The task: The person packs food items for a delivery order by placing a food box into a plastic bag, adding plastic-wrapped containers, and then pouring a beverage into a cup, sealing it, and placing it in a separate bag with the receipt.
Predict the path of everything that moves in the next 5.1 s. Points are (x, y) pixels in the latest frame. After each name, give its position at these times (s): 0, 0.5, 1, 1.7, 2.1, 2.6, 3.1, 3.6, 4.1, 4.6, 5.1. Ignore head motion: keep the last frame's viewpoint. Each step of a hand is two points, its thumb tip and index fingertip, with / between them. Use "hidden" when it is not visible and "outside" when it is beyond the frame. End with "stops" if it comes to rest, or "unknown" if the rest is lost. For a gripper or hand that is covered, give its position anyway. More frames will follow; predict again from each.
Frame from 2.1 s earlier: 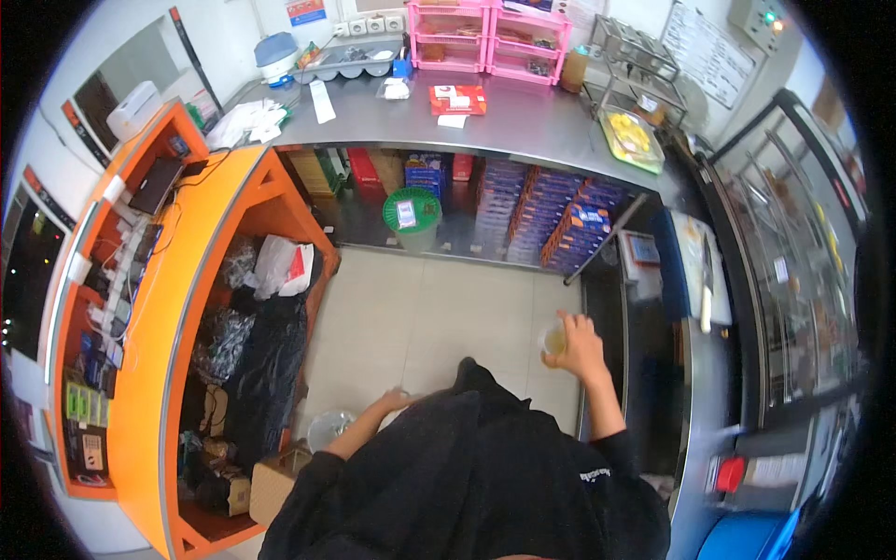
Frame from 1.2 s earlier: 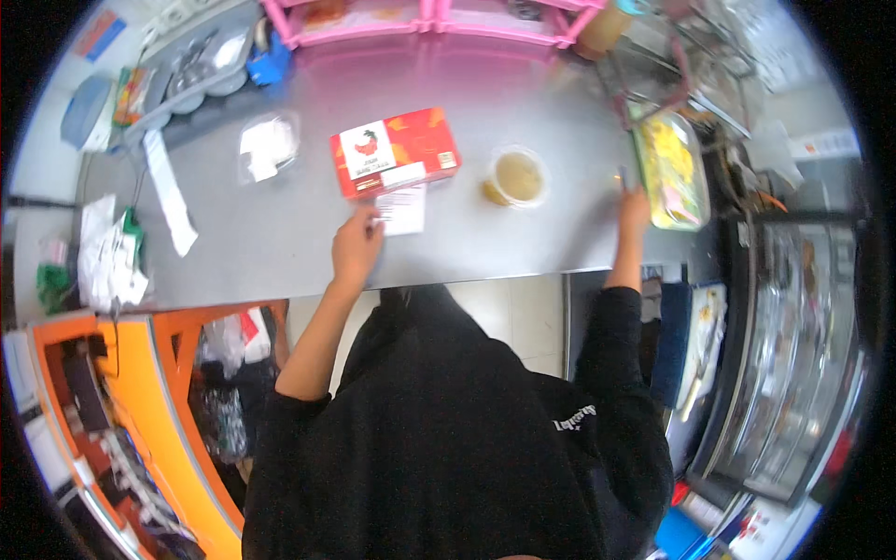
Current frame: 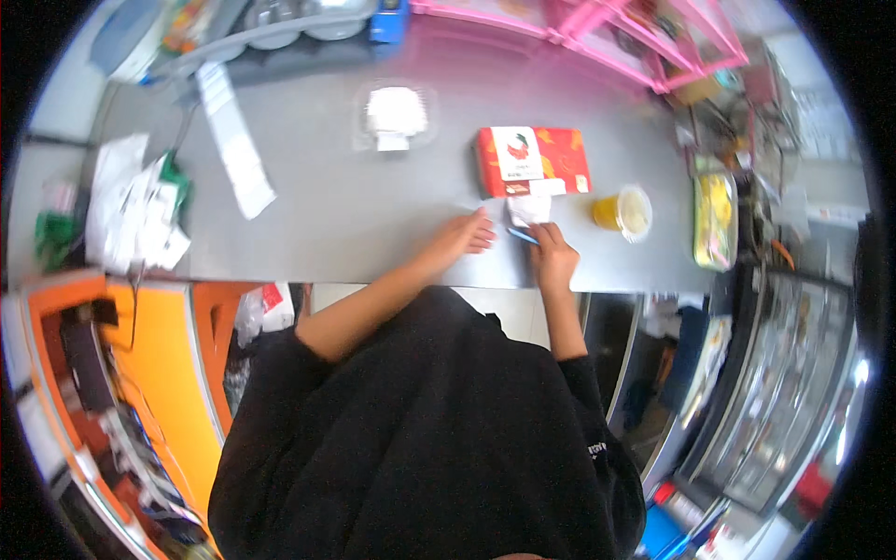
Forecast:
paper order receipt: (529, 210) (330, 244) (146, 209) (139, 216) stops
blue pen: (525, 237) (361, 173) (160, 162) (291, 82) stops
large clear plastic bag: hidden hidden (99, 217) (90, 211) (70, 222) (39, 303) (286, 248) (319, 303) (294, 255) (311, 266) (298, 250)
left hand: (483, 215)/(491, 225) (330, 249)/(332, 221) (140, 211)/(145, 219) (127, 208)/(125, 208) (89, 222)/(84, 225) (74, 334)/(85, 315) (247, 278)/(257, 275) (300, 305)/(289, 309) (306, 267)/(283, 230) (301, 245)/(301, 224) (254, 312)/(251, 284)
right hand: (532, 242)/(532, 232) (353, 193)/(358, 189) (167, 162)/(176, 150) (117, 204)/(117, 206) (54, 198)/(57, 192) (81, 97)/(86, 104) (398, 179)/(400, 163) (375, 278)/(383, 284) (377, 204)/(355, 190) (462, 300)/(453, 289) (358, 175)/(358, 164)

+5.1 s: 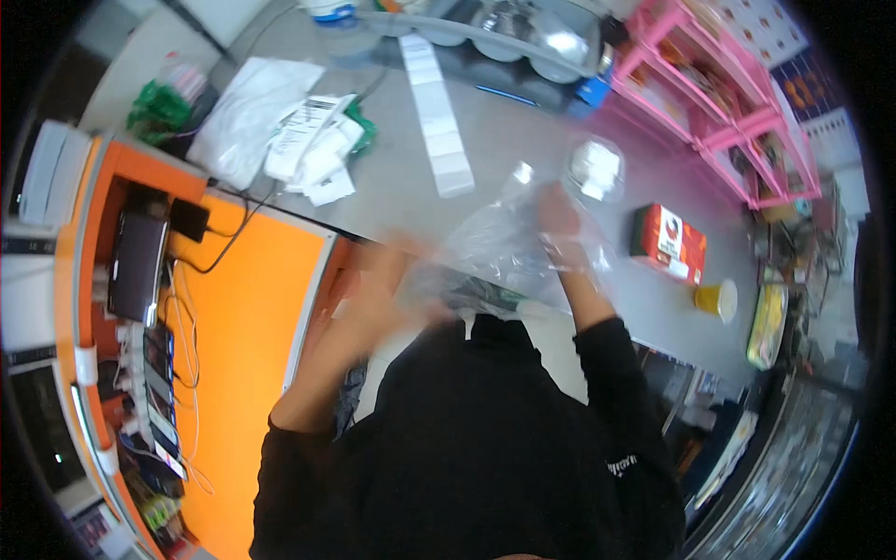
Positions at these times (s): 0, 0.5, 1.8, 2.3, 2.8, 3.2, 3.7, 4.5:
red food box: (669, 244) (669, 244) (669, 244) (669, 244) (669, 244) (673, 229) (552, 280) (588, 242)
large clear plastic bag: (507, 245) (547, 245) (575, 233) (575, 233) (549, 228) (569, 237) (570, 223) (590, 244)
small clear plastic packet: hidden hidden (611, 21) (694, 102) hidden hidden hidden hidden
left hand: (453, 284)/(460, 256) (489, 231)/(515, 201) (552, 44)/(551, 42) (599, 49)/(593, 41) (561, 232)/(551, 223) (549, 250)/(535, 230) (509, 235)/(472, 203) (521, 246)/(511, 212)
right hand: (541, 204)/(541, 194) (590, 251)/(592, 237) (630, 21)/(619, 18) (691, 128)/(684, 102) (632, 265)/(624, 226) (678, 258)/(678, 208) (590, 307)/(564, 250) (569, 124)/(566, 121)

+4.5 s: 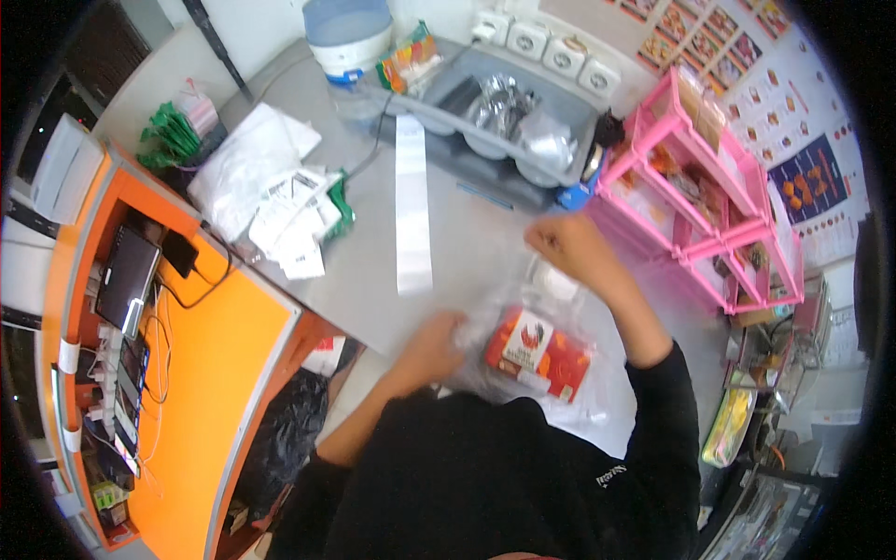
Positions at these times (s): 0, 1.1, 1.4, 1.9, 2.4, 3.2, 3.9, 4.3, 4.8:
clear clamshell container of rice: (556, 281) (556, 281) (556, 281) (556, 281) (580, 262) (557, 366) (531, 341) hidden hidden
orange and green pack of bags: (409, 62) (409, 62) (409, 62) (409, 62) (409, 62) (409, 62) (409, 62) (419, 66) (437, 71)
left hand: (464, 353)/(461, 320) (485, 331)/(484, 321) (519, 318)/(527, 302) (488, 244)/(494, 240) (563, 233)/(552, 239) (506, 386)/(523, 363) (420, 234)/(422, 221) (391, 75)/(389, 73) (429, 49)/(426, 45)
right hand: (529, 246)/(528, 241) (615, 227)/(603, 223) (530, 346)/(533, 336) (559, 332)/(555, 331) (597, 254)/(592, 253) (585, 350)/(564, 342) (586, 242)/(585, 232) (427, 40)/(425, 39) (428, 32)/(428, 29)

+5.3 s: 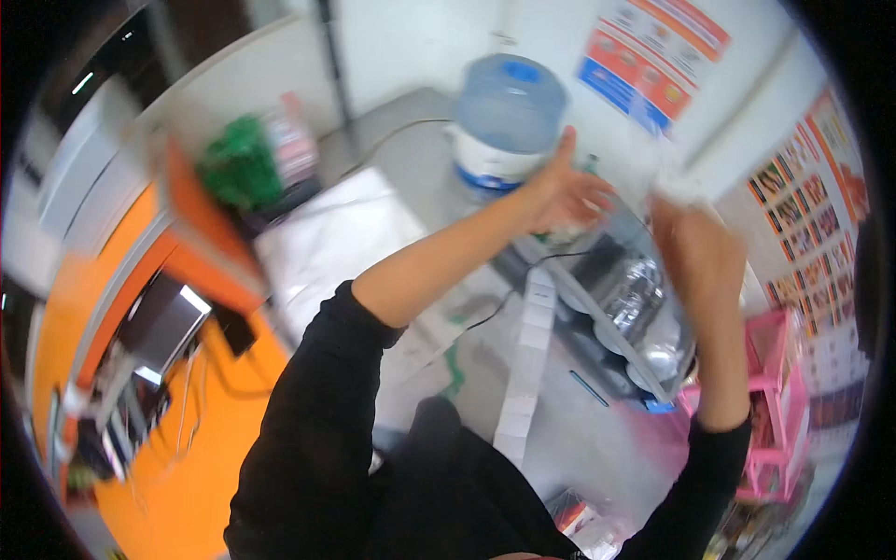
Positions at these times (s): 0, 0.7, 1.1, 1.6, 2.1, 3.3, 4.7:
narrow clear plastic cup bag: (664, 165) outside outside outside outside outside outside
left hand: (580, 147)/(605, 190) outside outside outside outside unknown
right hand: (656, 234)/(656, 217) outside outside outside outside unknown

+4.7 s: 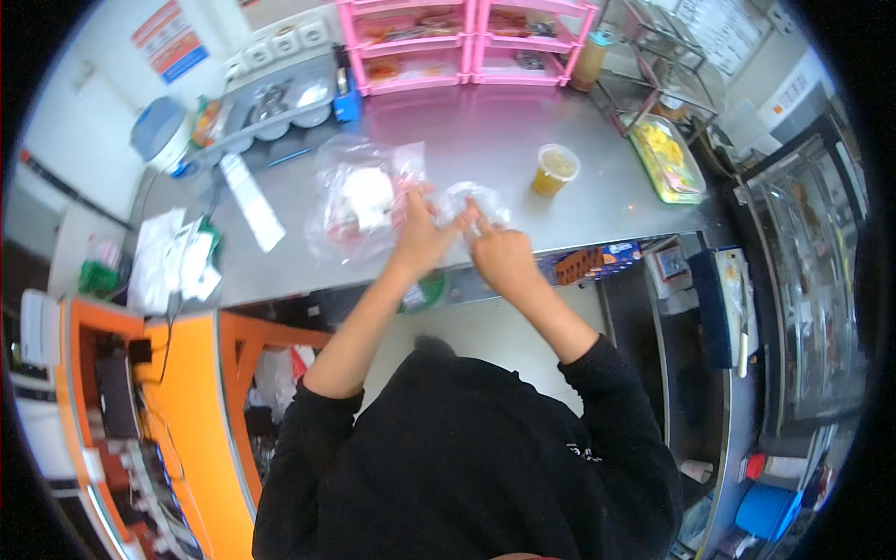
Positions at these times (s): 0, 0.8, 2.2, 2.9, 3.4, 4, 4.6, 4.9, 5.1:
lidded cup of yellow drink: (554, 169) (509, 150) (504, 178) (510, 166) (510, 166) (493, 159) (278, 339) (217, 505) (171, 539)
narrow clear plastic cup bag: (469, 210) (493, 194) (504, 181) (511, 165) (516, 153) (491, 138) (233, 357) outside outside
left hand: (461, 213)/(435, 189) (489, 204)/(474, 184) (458, 188)/(460, 187) (483, 187)/(471, 178) (495, 150)/(488, 144) (388, 160)/(390, 157) (276, 323)/(290, 313) (193, 384)/(171, 376) (105, 425)/(78, 442)
right hand: (481, 251)/(476, 232) (526, 171)/(499, 131) (517, 166)/(514, 166) (530, 140)/(527, 137) (528, 126)/(524, 123) (467, 99)/(454, 97) (134, 302)/(133, 311) (124, 450)/(129, 459) (91, 489)/(90, 497)

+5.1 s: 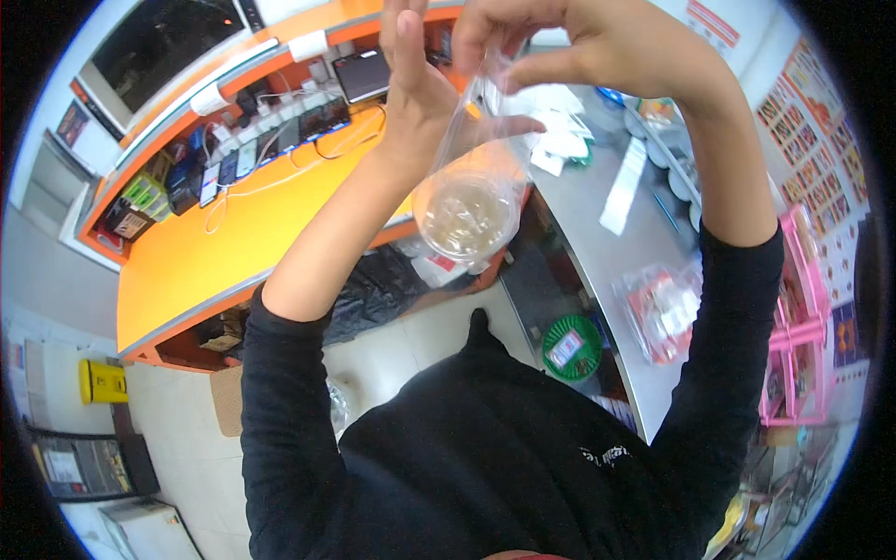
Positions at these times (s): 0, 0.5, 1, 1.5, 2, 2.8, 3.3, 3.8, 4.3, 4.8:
lidded cup of yellow drink: (466, 220) (440, 159) (409, 147) (377, 162) (372, 172) (354, 165) (338, 154) (359, 142) stops
narrow clear plastic cup bag: (473, 179) (436, 150) (403, 139) (374, 158) (369, 165) (353, 164) (334, 153) (355, 144) stops
left hand: (511, 93)/(488, 44) (416, 94)/(428, 82) (392, 121)/(390, 121) (367, 151)/(359, 136) (359, 156)/(355, 152) (345, 161)/(346, 163) (322, 138)/(319, 136) (521, 113)/(515, 122) (604, 197)/(598, 208) (597, 201)/(597, 202)
right hand: (522, 74)/(486, 58) (436, 32)/(434, 33) (408, 118)/(407, 109) (377, 156)/(374, 151) (372, 162)/(369, 156) (352, 155)/(350, 147) (336, 159)/(337, 151) (520, 172)/(518, 168) (602, 225)/(618, 223) (609, 199)/(617, 197)

